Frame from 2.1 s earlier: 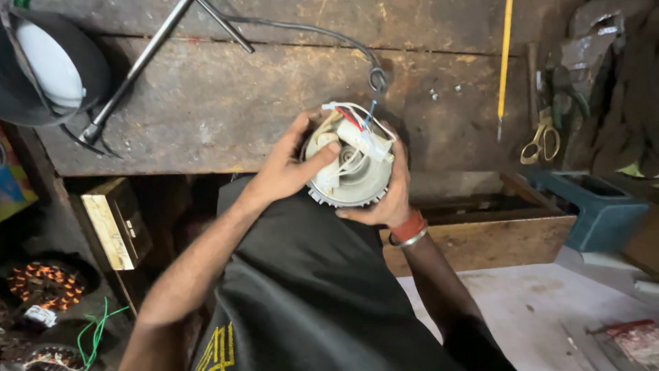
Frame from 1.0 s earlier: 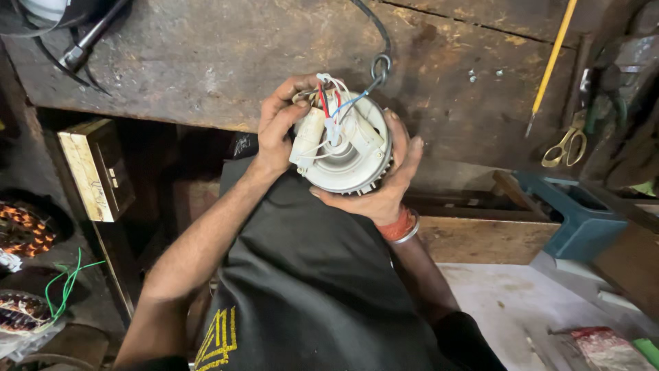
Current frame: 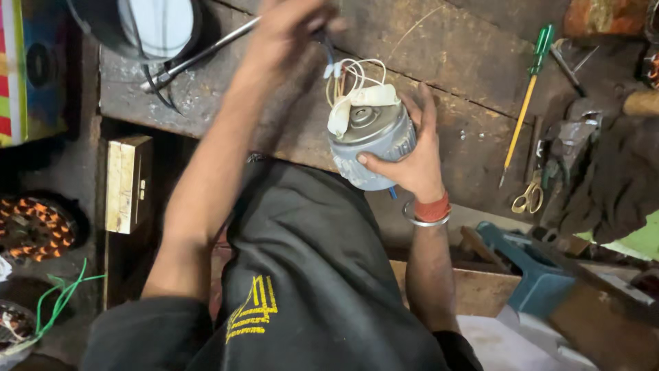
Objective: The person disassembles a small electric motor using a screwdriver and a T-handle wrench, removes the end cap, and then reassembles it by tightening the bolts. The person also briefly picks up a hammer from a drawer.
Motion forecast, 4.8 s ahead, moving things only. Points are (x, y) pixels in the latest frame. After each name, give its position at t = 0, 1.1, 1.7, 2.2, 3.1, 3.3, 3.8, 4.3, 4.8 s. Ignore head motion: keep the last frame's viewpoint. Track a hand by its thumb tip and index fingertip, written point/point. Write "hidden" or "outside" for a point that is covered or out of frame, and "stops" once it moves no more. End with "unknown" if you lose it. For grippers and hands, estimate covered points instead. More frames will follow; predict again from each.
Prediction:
grey electric motor with white capacitors: (373, 142) (373, 132) (384, 135) (386, 132) (392, 132) (393, 136) (386, 135) stops
black knotted power cord: (322, 36) (303, 53) stops
left hand: outside/(320, 15) (368, 150)/(336, 91) (381, 153)/(351, 107) (393, 145)/(357, 106) (388, 170)/(360, 113) (383, 170)/(356, 117) (375, 172)/(347, 121) (370, 178)/(333, 136) (321, 153)/(311, 152)
right hand: (362, 159)/(426, 85) (381, 186)/(381, 185) (374, 187)/(381, 180) (395, 176)/(388, 186) (409, 175)/(408, 175) (412, 174)/(400, 178) (408, 173)/(400, 184) (409, 166)/(402, 171) (350, 176)/(413, 133)

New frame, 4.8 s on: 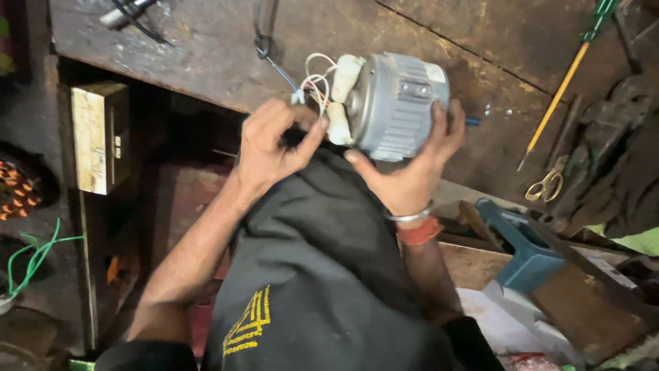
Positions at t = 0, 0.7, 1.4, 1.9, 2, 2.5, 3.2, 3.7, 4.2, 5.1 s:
grey electric motor with white capacitors: (399, 106) (394, 80) (393, 87) (394, 96) (389, 87) (383, 77) (365, 86) (383, 98) (389, 89) (361, 88)
black knotted power cord: (258, 19) outside (264, 17) (291, 13) (293, 4) outside stops
left hand: (324, 123)/(312, 122) (293, 86)/(297, 59) (290, 104)/(281, 102) (292, 94)/(295, 103) (280, 76)/(291, 69) (324, 97)/(326, 54) (318, 124)/(320, 65) (348, 137)/(385, 9) (367, 144)/(400, 19) (358, 156)/(318, 34)
right hand: (355, 153)/(439, 108) (363, 136)/(431, 49) (359, 117)/(439, 70) (366, 130)/(453, 87) (363, 128)/(448, 83) (357, 122)/(443, 70) (345, 135)/(392, 55) (485, 174)/(503, 170) (629, 92)/(643, 80) (541, 190)/(558, 186)

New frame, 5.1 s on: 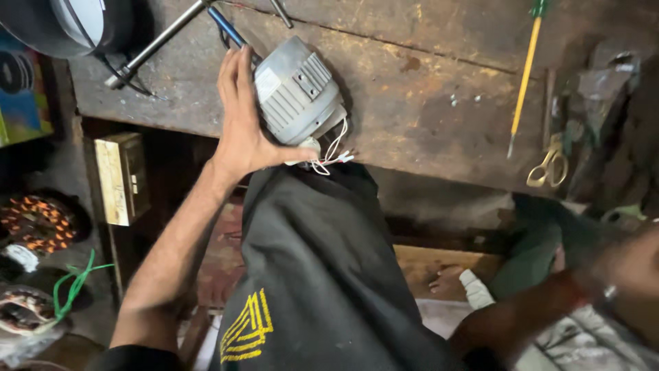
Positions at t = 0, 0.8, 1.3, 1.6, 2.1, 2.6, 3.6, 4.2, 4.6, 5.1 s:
grey electric motor with white capacitors: (295, 93) (292, 99) (294, 100) (300, 106) (302, 102) (294, 104) (297, 107) (290, 107) (290, 96) (288, 96)
slim steel T-handle wrench: hidden (356, 225) (351, 200) (344, 211) (342, 204) (343, 207) (343, 209) (342, 211) (347, 204) (343, 205)
left hand: (313, 156)/(242, 54) (306, 168)/(249, 50) (304, 166)/(256, 54) (301, 171)/(268, 51) (299, 169)/(281, 45) (293, 170)/(266, 42) (297, 168)/(269, 46) (296, 169)/(281, 92) (296, 160)/(289, 131) (297, 159)/(293, 139)
right hand: (529, 169)/(548, 162) (373, 270)/(376, 269) (386, 234)/(369, 238) (380, 256)/(364, 244) (371, 255)/(366, 224) (354, 245)/(350, 237) (336, 227)/(328, 218) (335, 214)/(332, 205) (329, 202)/(325, 195) (322, 199)/(326, 191)

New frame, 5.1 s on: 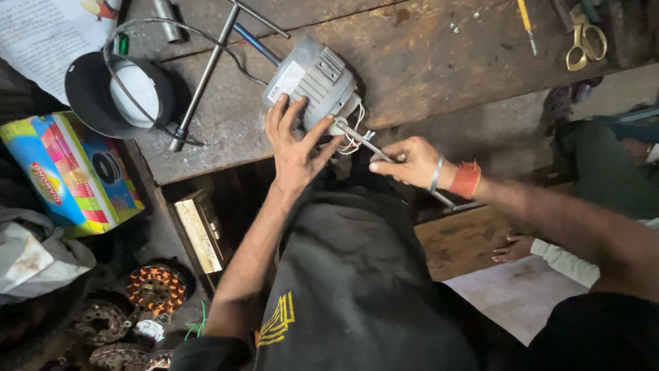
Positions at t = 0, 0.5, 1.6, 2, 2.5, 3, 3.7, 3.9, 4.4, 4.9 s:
grey electric motor with white capacitors: (311, 85) (310, 86) (309, 88) (309, 89) (306, 92) (306, 86) (329, 80) (327, 84) stops
slim steel T-handle wrench: (396, 166) (489, 91) (476, 72) (411, 29) (427, 140) (406, 144) (405, 134) (397, 137) (401, 141) (399, 144)
left hand: (339, 139)/(330, 118) (346, 139)/(334, 126) (360, 152)/(346, 137) (323, 156)/(303, 143) (307, 174)/(298, 135) (322, 164)/(288, 130) (356, 70)/(325, 38) (351, 70)/(324, 41) stops
right hand: (375, 167)/(376, 162) (470, 88)/(478, 84) (456, 57)/(461, 71) (415, 68)/(401, 67) (451, 163)/(440, 151) (433, 167)/(420, 158) (422, 156)/(421, 148) (418, 163)/(427, 156) (410, 163)/(421, 152) (404, 158)/(410, 147)

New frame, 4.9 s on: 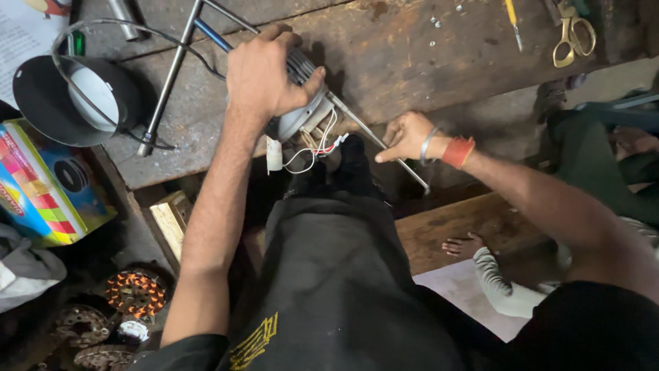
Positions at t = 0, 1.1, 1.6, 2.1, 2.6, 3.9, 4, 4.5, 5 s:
grey electric motor with white capacitors: (297, 93) (294, 90) (293, 88) (291, 92) (277, 86) (282, 87) (286, 86) stops
slim steel T-handle wrench: (379, 142) (380, 138) (380, 139) (396, 139) (510, 69) (416, 156) (392, 173) (374, 188) (363, 177)
left hand: (317, 74)/(294, 43) (317, 72)/(298, 50) (317, 72)/(298, 47) (316, 65)/(303, 50) (366, 134)/(333, 101) (327, 133)/(266, 94) (327, 135)/(256, 75) (331, 131)/(253, 73) (313, 122)/(251, 62)
right hand: (384, 158)/(391, 145) (374, 145)/(370, 142) (373, 142)/(366, 142) (386, 144)/(387, 134) (501, 74)/(508, 72) (451, 185)/(444, 171) (435, 201)/(427, 188) (408, 227)/(398, 216) (395, 203)/(382, 201)

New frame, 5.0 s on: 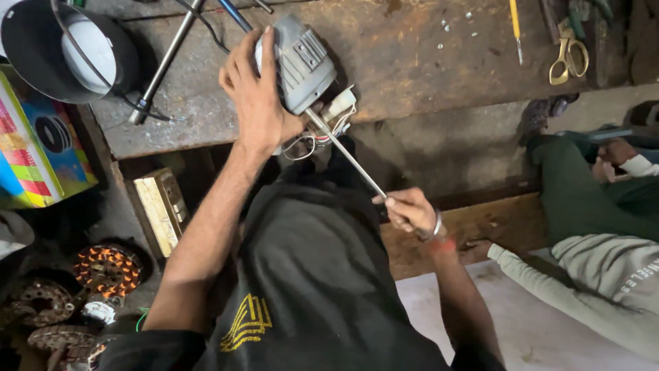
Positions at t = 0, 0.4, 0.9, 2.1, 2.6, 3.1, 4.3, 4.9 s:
grey electric motor with white capacitors: (299, 66) (299, 66) (290, 69) (292, 68) (297, 68) (297, 66) (285, 61) (277, 65)
slim steel T-handle wrench: (360, 169) (360, 164) (369, 158) (366, 161) (364, 160) (367, 162) (459, 222) (437, 199)
left hand: (320, 105)/(266, 32) (322, 111)/(263, 29) (357, 167)/(356, 153) (305, 129)/(254, 84) (305, 119)/(247, 35) (302, 120)/(247, 34) (311, 123)/(317, 112) (326, 116)/(325, 100)
right hand: (389, 198)/(377, 195) (384, 196)/(383, 190) (386, 189)/(381, 181) (367, 189)/(359, 183) (363, 185)/(355, 181) (357, 181)/(355, 172) (444, 214)/(444, 224) (420, 188)/(421, 199)

